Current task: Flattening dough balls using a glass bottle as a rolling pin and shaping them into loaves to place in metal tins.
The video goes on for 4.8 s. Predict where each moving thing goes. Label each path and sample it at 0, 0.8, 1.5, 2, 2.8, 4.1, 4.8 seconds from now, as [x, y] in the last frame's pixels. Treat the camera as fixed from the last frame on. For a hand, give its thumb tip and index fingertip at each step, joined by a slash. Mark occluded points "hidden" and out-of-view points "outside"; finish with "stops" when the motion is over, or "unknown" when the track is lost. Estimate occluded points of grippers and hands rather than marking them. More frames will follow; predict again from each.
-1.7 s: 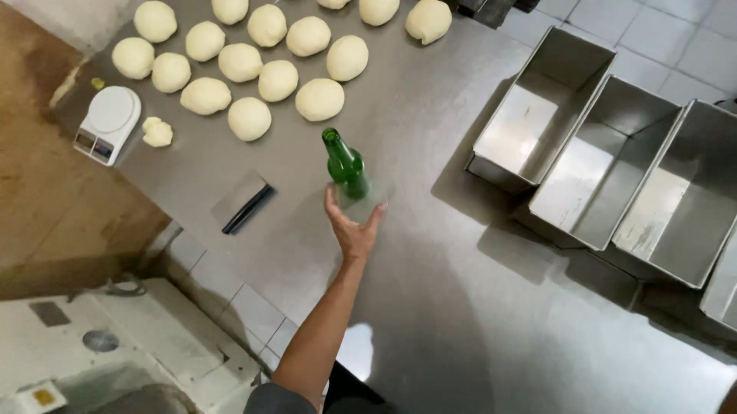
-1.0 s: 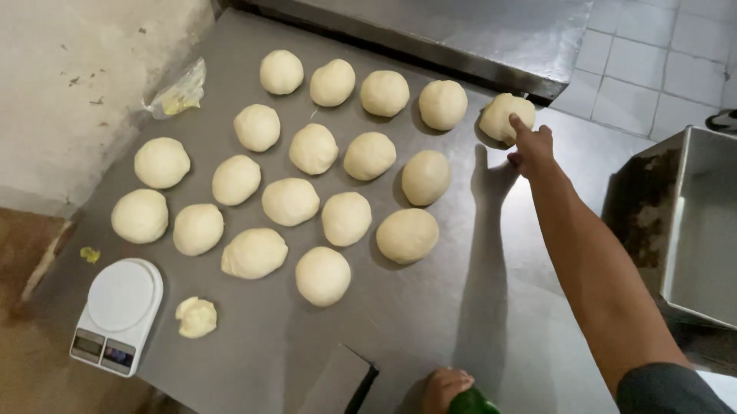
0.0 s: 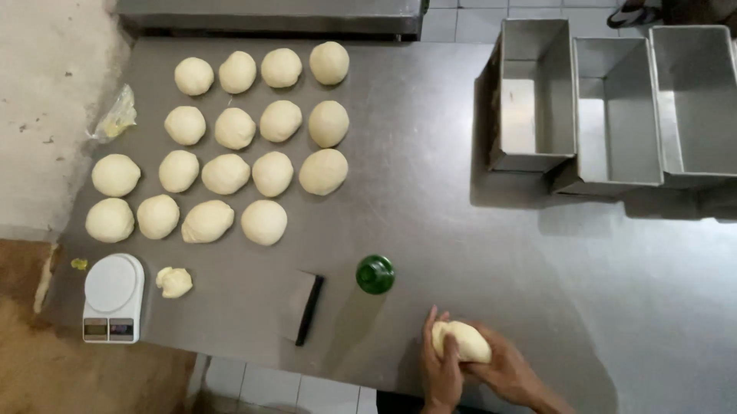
green glass bottle: [374, 275] [374, 275] [374, 275] [382, 270] [379, 340] [356, 404] [427, 369]
dough ball: [462, 342] [493, 406] [512, 376] [437, 345] [447, 354] [477, 332] [449, 365]
left hand: [443, 331]/[432, 315] [475, 354]/[471, 360] [395, 318]/[361, 299] [404, 291]/[370, 262] [401, 361]/[376, 324] outside/[360, 387] [425, 407]/[405, 348]
right hand: [465, 352]/[463, 319] [490, 393]/[490, 345] [515, 371]/[525, 336] [434, 363]/[450, 323] [430, 342]/[424, 317] [479, 340]/[478, 319] [460, 355]/[467, 326]

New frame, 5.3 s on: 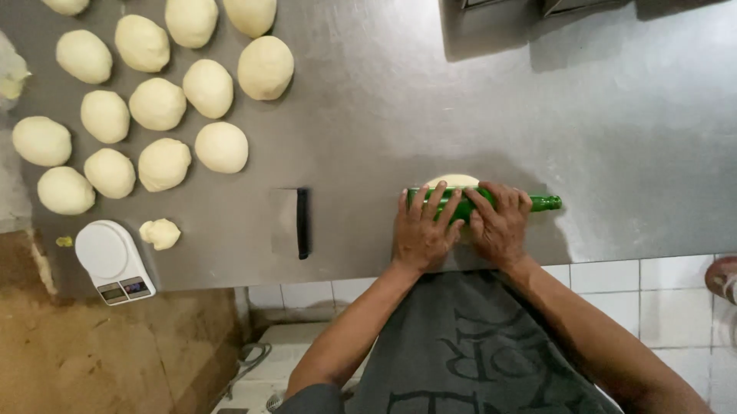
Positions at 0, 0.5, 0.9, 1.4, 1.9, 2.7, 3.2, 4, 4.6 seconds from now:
green glass bottle: [474, 204] [476, 141] [465, 106] [487, 213] [485, 277] [461, 144] [481, 154] [494, 211] [493, 115]
dough ball: [453, 198] [457, 193] [452, 183] [457, 181] [451, 206] [455, 194] [454, 190] [452, 190] [459, 196]
left hand: [460, 221]/[458, 190] [461, 128]/[442, 124] [452, 101]/[436, 90] [471, 199]/[449, 171] [461, 288]/[447, 261] [450, 166]/[436, 139] [454, 114]/[436, 112] [473, 223]/[465, 196] [475, 128]/[463, 101]
right hand: [473, 213]/[471, 192] [474, 120]/[473, 117] [457, 93]/[454, 92] [477, 226]/[480, 196] [473, 296]/[470, 248] [459, 159]/[451, 139] [466, 149]/[472, 139] [489, 232]/[494, 197] [492, 121]/[489, 104]

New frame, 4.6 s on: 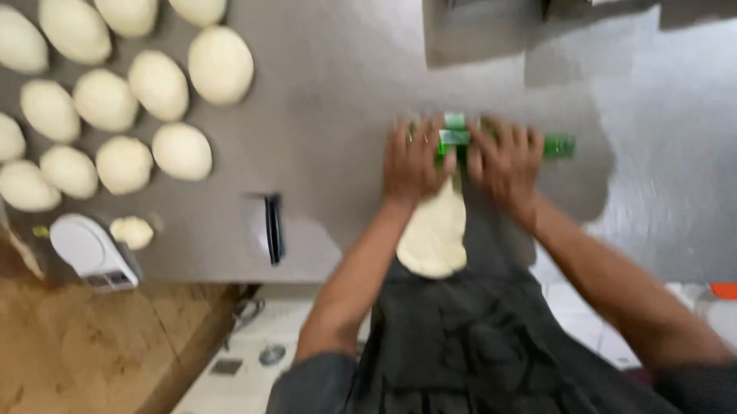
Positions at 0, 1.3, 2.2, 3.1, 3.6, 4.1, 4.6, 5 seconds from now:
green glass bottle: [474, 140] [359, 298] [335, 334] [570, 265] [563, 149] [561, 109] [550, 261] [547, 301]
dough ball: [435, 213] [427, 199] stops
dough ball: [221, 66] [221, 66] [426, 237] [532, 271] [525, 201] [529, 196] [521, 203] [523, 203]
left hand: [454, 154]/[442, 123] [378, 337]/[346, 304] [371, 361]/[350, 337] [531, 290]/[534, 246] [528, 128]/[517, 131] [545, 99]/[525, 80] [531, 254]/[504, 221] [516, 307]/[510, 281]
right hand: [473, 147]/[472, 127] [266, 84]/[268, 30] [429, 236]/[424, 216] [557, 290]/[562, 276] [559, 129]/[565, 133] [566, 96]/[562, 81] [538, 276]/[547, 246] [535, 320]/[540, 270]

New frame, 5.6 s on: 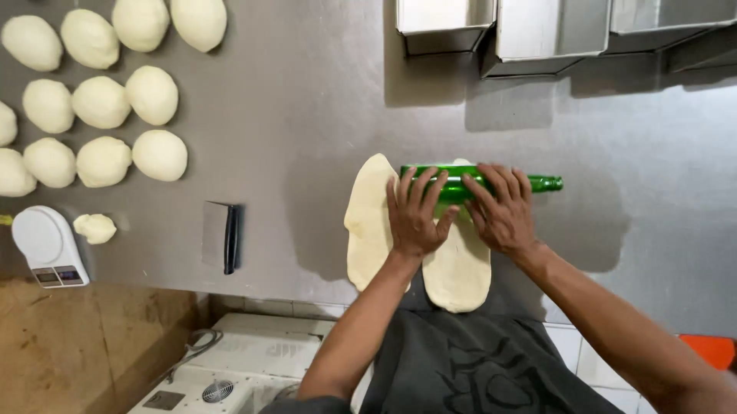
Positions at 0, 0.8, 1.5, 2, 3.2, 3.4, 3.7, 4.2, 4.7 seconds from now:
green glass bottle: [472, 184] [473, 307] [507, 165] [352, 186] [286, 295] [349, 303] [424, 319] [570, 285] [565, 262]
dough ball: [199, 21] [199, 21] [199, 21] [199, 21] [390, 226] [503, 236] outside [534, 291] [551, 281]
left hand: [455, 190]/[440, 168] [461, 322]/[450, 287] [488, 200]/[482, 142] [360, 234]/[352, 197] [303, 333]/[308, 294] [364, 353]/[364, 306] [440, 382]/[425, 318] [545, 335]/[512, 278] [552, 306]/[511, 256]
right hand: [469, 196]/[469, 174] [465, 325]/[473, 286] [515, 137]/[515, 138] [361, 69]/[361, 64] [397, 215]/[399, 196] [509, 236]/[506, 207] [593, 296]/[601, 267] [537, 296]/[539, 279] [552, 292]/[565, 257]

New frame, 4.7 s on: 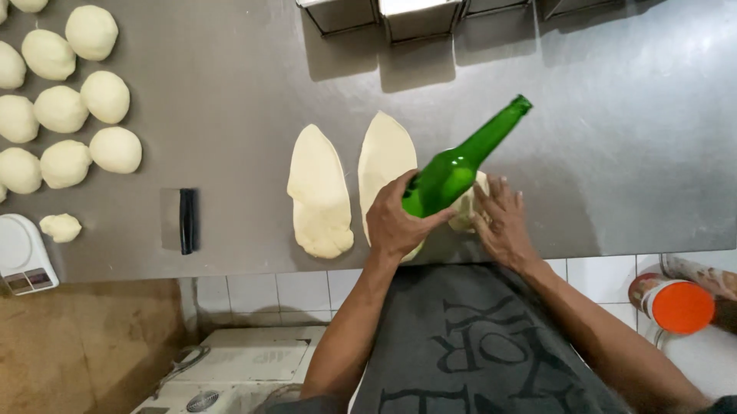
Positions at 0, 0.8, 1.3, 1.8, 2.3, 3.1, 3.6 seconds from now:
green glass bottle: [456, 168] [480, 121] [480, 111] [485, 136] [485, 239] [481, 116] [484, 126]
dough ball: [466, 204] [459, 159] [459, 157] [459, 169] [459, 184] [460, 175] [460, 177]
left hand: [452, 209]/[414, 173] [455, 113]/[446, 116] [453, 108]/[441, 100] [456, 102]/[436, 112] [474, 246]/[458, 219] [456, 100]/[441, 95] [457, 88]/[433, 85]
right hand: [474, 217]/[478, 182] [475, 110]/[480, 113] [475, 112]/[467, 98] [474, 124]/[478, 124] [478, 261]/[479, 219] [476, 100]/[481, 94] [481, 110]/[481, 109]

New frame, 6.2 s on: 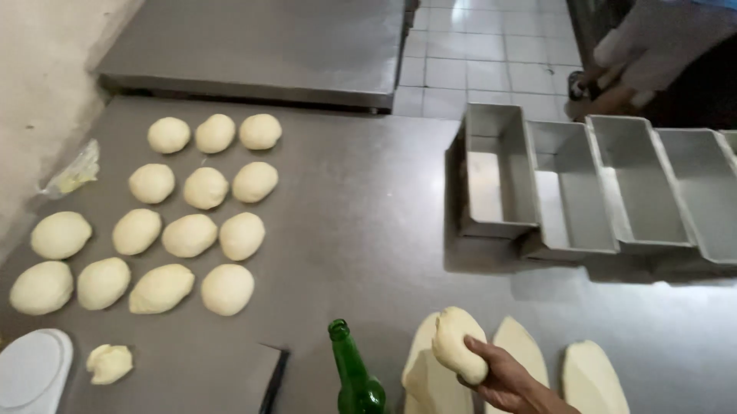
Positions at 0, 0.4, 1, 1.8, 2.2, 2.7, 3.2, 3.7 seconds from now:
green glass bottle: hidden outside outside outside outside outside [733, 373] outside
dough ball: [459, 344] outside outside outside outside outside [723, 405] outside
right hand: [469, 338]/[452, 330] outside/[729, 393] outside outside outside outside [716, 350]/[708, 349] [736, 374]/[722, 349]

